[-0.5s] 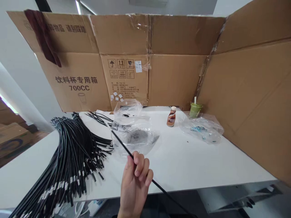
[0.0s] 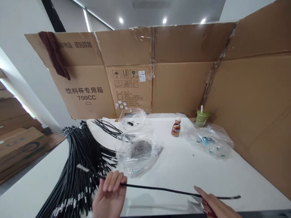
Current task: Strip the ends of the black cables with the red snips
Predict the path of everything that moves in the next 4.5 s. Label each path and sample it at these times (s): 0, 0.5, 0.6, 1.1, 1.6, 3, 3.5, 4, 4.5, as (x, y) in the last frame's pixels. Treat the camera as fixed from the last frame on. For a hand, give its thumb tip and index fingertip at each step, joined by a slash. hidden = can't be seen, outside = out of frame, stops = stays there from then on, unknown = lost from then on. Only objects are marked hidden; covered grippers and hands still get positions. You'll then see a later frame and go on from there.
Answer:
black cable: (157, 188) (125, 179) (130, 182) (142, 194) (143, 191) (139, 184) (140, 186) (141, 185) (146, 185)
red snips: hidden (180, 186) (180, 185) (176, 180) (141, 162) (141, 168) (138, 164) (133, 168) (139, 162)
left hand: (105, 177)/(105, 191) (90, 171)/(92, 185) (95, 170)/(96, 186) (132, 166)/(136, 178) (134, 171)/(136, 180) (134, 163)/(137, 173) (135, 166)/(139, 167) (140, 169)/(141, 166) (137, 164)/(137, 170)

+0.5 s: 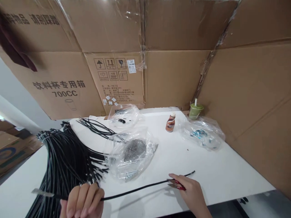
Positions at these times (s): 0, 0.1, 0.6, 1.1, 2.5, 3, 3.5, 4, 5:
black cable: (116, 196) (123, 200) (138, 207) (139, 202) (134, 197) (135, 199) (136, 198) (142, 198) (143, 186)
red snips: (176, 184) (176, 183) (172, 179) (135, 171) (134, 179) (132, 175) (126, 182) (133, 172) (128, 151)
left hand: (66, 198)/(72, 214) (74, 195)/outside (124, 176)/(131, 186) (127, 180)/(130, 189) (126, 172)/(131, 182) (128, 174)/(133, 174) (134, 176)/(135, 172) (130, 172)/(131, 178) (120, 174)/(126, 181)
right hand: (181, 184)/(169, 177) (182, 184)/(168, 177) (169, 181)/(167, 175) (132, 165)/(129, 152) (133, 170)/(128, 157) (133, 164)/(127, 163) (129, 170)/(123, 170) (131, 164)/(124, 164) (119, 175)/(124, 168)

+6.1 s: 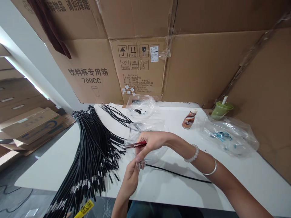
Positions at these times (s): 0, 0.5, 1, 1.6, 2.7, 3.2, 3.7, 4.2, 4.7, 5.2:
black cable: (164, 170) (162, 165) (168, 165) (167, 162) (162, 161) (157, 159) (159, 160) (151, 160) (168, 161) (170, 161)
red snips: (137, 145) (139, 136) (145, 139) (142, 145) (146, 136) (152, 144) (153, 146) (156, 144) (156, 162) (157, 162)
left hand: (138, 162)/(142, 168) (136, 163)/(141, 167) (141, 162)/(144, 169) (145, 160)/(148, 171) (141, 161)/(145, 170) (142, 162)/(147, 172) (144, 161)/(149, 170) (140, 163)/(146, 174) (140, 164)/(147, 169) (145, 169)/(149, 170)
right hand: (137, 167)/(140, 164) (131, 150)/(135, 150) (140, 155)/(145, 155) (145, 169)/(147, 167) (139, 141)/(140, 152) (144, 151)/(141, 157) (143, 160)/(148, 162) (146, 149)/(147, 158) (150, 160)/(156, 182) (141, 169)/(153, 175)

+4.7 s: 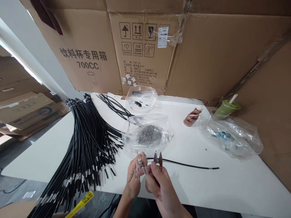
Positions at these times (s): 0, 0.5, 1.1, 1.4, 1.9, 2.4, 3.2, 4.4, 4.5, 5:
black cable: (170, 162) (173, 162) (173, 166) (174, 167) (174, 166) (175, 167) (175, 164) (170, 161) (171, 161) (166, 158)
red snips: (158, 163) (159, 164) (159, 169) (159, 166) (158, 159) (159, 155) (159, 149) (152, 142) (150, 142) (143, 136)
left hand: (139, 162)/(146, 168) (144, 169)/(148, 168) (145, 170)/(149, 177) (146, 168)/(149, 176) (144, 163)/(146, 174) (143, 160)/(145, 170) (145, 159)/(149, 169) (153, 164)/(150, 176) (152, 163)/(150, 174) (141, 154)/(144, 164)
right hand: (152, 161)/(156, 185) (141, 173)/(153, 177) (140, 182)/(148, 177) (139, 181)/(155, 181) (144, 164)/(147, 165) (146, 158)/(147, 163) (149, 151)/(153, 158) (155, 165)/(154, 164) (156, 169)/(155, 164) (140, 157)/(145, 155)

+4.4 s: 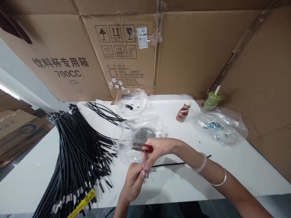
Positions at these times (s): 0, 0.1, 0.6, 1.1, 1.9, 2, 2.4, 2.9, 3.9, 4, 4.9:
black cable: (164, 165) (164, 165) (159, 162) (161, 164) (159, 160) (159, 161) (160, 162) (152, 165) (152, 180) (152, 183) (152, 187)
red snips: (143, 148) (140, 149) (132, 144) (146, 160) (147, 158) (149, 157) (148, 159) (170, 129) (155, 134) (153, 138) (144, 138)
left hand: (147, 171)/(146, 183) (146, 170)/(146, 181) (133, 162)/(139, 172) (126, 161)/(130, 165) (135, 167)/(137, 172) (136, 170)/(139, 173) (135, 165)/(137, 170) (128, 142)/(131, 153) (131, 146)/(135, 154) (131, 147)/(135, 154) (133, 148)/(138, 155)
right hand: (147, 174)/(148, 171) (148, 178)/(148, 172) (129, 169)/(136, 164) (136, 161)/(131, 177) (129, 168)/(141, 177) (132, 171)/(144, 178) (138, 167)/(140, 177) (170, 134)/(165, 136) (150, 135)/(153, 140) (148, 138)/(153, 143) (139, 141)/(149, 143)

